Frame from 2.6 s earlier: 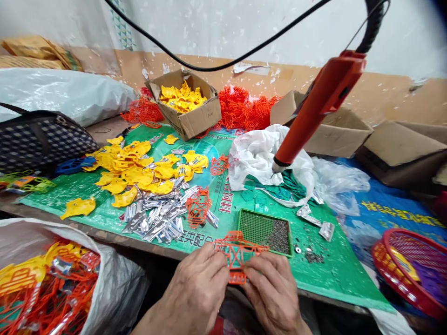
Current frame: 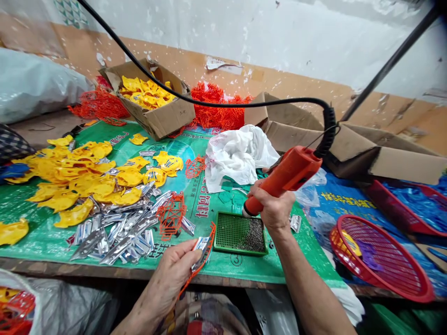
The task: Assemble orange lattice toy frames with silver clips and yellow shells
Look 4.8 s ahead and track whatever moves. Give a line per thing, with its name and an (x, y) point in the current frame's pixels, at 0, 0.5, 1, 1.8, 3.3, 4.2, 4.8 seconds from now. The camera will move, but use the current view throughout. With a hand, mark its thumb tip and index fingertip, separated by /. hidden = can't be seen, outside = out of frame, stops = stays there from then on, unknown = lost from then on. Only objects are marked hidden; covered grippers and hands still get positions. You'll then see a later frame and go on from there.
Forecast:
red electric screwdriver: (281, 181) (279, 181) (307, 177) (291, 193) (296, 184) (286, 184) (292, 182)
left hand: (206, 249)/(211, 259) (209, 251)/(213, 263) (214, 249)/(219, 258) (214, 250)/(219, 260) (202, 247)/(203, 244) (207, 244)/(205, 242) (207, 240)/(196, 248)
right hand: (252, 185)/(260, 182) (249, 188)/(257, 185) (263, 187)/(272, 173) (235, 216)/(250, 177) (259, 192)/(267, 191) (254, 192)/(261, 191) (258, 189)/(264, 189)

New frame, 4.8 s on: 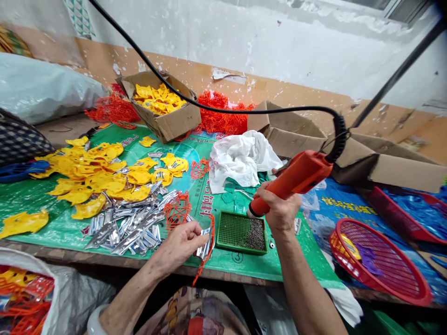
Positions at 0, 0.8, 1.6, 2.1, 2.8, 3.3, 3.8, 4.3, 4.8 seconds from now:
orange lattice toy frame: (206, 249) (206, 253) (206, 254) (205, 256) (203, 252) (203, 253) (199, 285) (170, 275) (170, 257)
red electric screwdriver: (291, 182) hidden hidden hidden hidden (261, 195) (246, 159) (236, 134) (236, 134)
silver clip: (205, 238) (209, 242) (209, 242) (208, 243) (203, 244) (201, 252) (197, 269) (170, 249) (171, 239)
left hand: (211, 235)/(200, 242) (215, 239)/(209, 242) (214, 239)/(208, 241) (214, 241)/(210, 246) (210, 236)/(205, 243) (207, 241)/(205, 246) (207, 262)/(205, 251) (153, 244)/(181, 245) (161, 241)/(172, 243)
right hand: (259, 189)/(265, 189) (229, 219)/(240, 182) (219, 221)/(225, 213) (213, 228)/(220, 218) (235, 227)/(253, 191) (240, 203)/(252, 195) unknown

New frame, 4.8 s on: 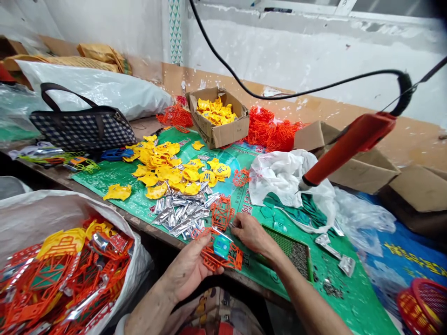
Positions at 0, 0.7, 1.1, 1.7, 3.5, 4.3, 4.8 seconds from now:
orange lattice toy frame: (219, 249) (231, 236) (241, 232) (245, 228) (195, 212) (194, 214) (209, 209)
silver clip: (235, 224) (247, 237) (244, 242) (255, 232) (241, 251) stops
silver clip: hidden hidden hidden hidden hidden (213, 190) (222, 197)
left hand: (213, 233)/(220, 237) (229, 219)/(237, 221) (237, 216)/(245, 217) (247, 228)/(250, 219) (192, 206)/(190, 198) (195, 204)/(196, 198) (210, 211)/(209, 195)
right hand: (236, 230)/(235, 231) (250, 241)/(248, 241) (248, 245)/(241, 247) (257, 234)/(253, 232) unknown

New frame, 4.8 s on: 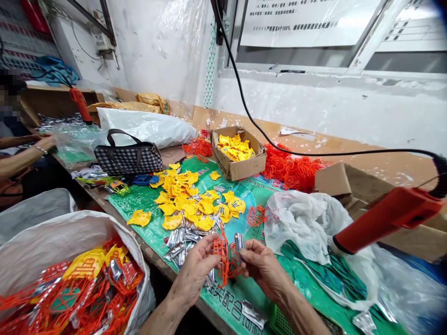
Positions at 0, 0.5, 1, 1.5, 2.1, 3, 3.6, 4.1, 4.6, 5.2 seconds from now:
orange lattice toy frame: (223, 253) (227, 256) (229, 256) (208, 253) (197, 252) (237, 259) (249, 265) (256, 259) (258, 259) (261, 260)
silver clip: (239, 248) (240, 260) (247, 264) (251, 270) (251, 273) hidden hidden hidden hidden hidden
silver clip: hidden hidden hidden hidden (218, 220) (248, 257) (256, 270) (260, 276) (262, 282) (274, 281)
left hand: (224, 256)/(224, 236) (230, 260)/(228, 239) (227, 260)/(223, 238) (211, 252)/(207, 236) (196, 250)/(193, 239) (240, 252)/(235, 239) (257, 263)/(258, 256) (250, 272)/(261, 270) (263, 288)/(272, 272) (257, 289)/(272, 282)
right hand: (240, 249)/(246, 253) (241, 261)/(246, 263) (249, 268)/(248, 255) (253, 269)/(247, 256) (217, 227)/(218, 220) (252, 258)/(252, 258) (260, 272)/(259, 264) (267, 278)/(269, 275) (270, 282)/(269, 275) (274, 291)/(273, 276)

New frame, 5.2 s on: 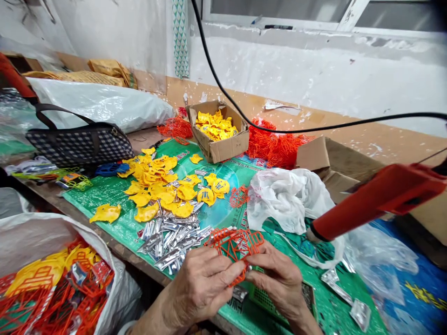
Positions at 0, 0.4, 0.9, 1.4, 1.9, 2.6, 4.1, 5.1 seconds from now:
left hand: (231, 277)/(246, 269) (232, 277)/(245, 269) (233, 278)/(247, 269) (234, 281)/(248, 272) (235, 281)/(249, 271) (238, 276)/(251, 269) (228, 263)/(241, 259) (233, 269)/(245, 268)
right hand: (248, 277)/(246, 264) (249, 275)/(246, 259) (248, 278)/(245, 275) (248, 281)/(244, 276) (248, 279)/(244, 277) (249, 276)/(246, 276) (246, 264)/(240, 266) (245, 269)/(239, 270)

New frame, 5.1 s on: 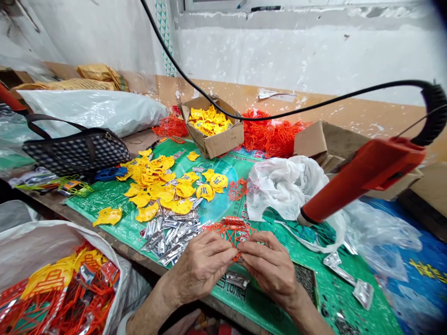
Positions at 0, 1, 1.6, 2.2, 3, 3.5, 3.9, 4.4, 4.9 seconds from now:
left hand: (231, 259)/(242, 258) (217, 246)/(224, 247) (219, 248)/(226, 252) (218, 252)/(229, 243) (219, 254)/(229, 252) (217, 254)/(228, 252) (219, 254)/(231, 252) stops
right hand: (243, 258)/(236, 260) (247, 252)/(240, 248) (247, 252)/(240, 247) (246, 255)/(239, 251) (244, 257)/(236, 253) (243, 256)/(235, 254) (243, 256)/(236, 251) stops

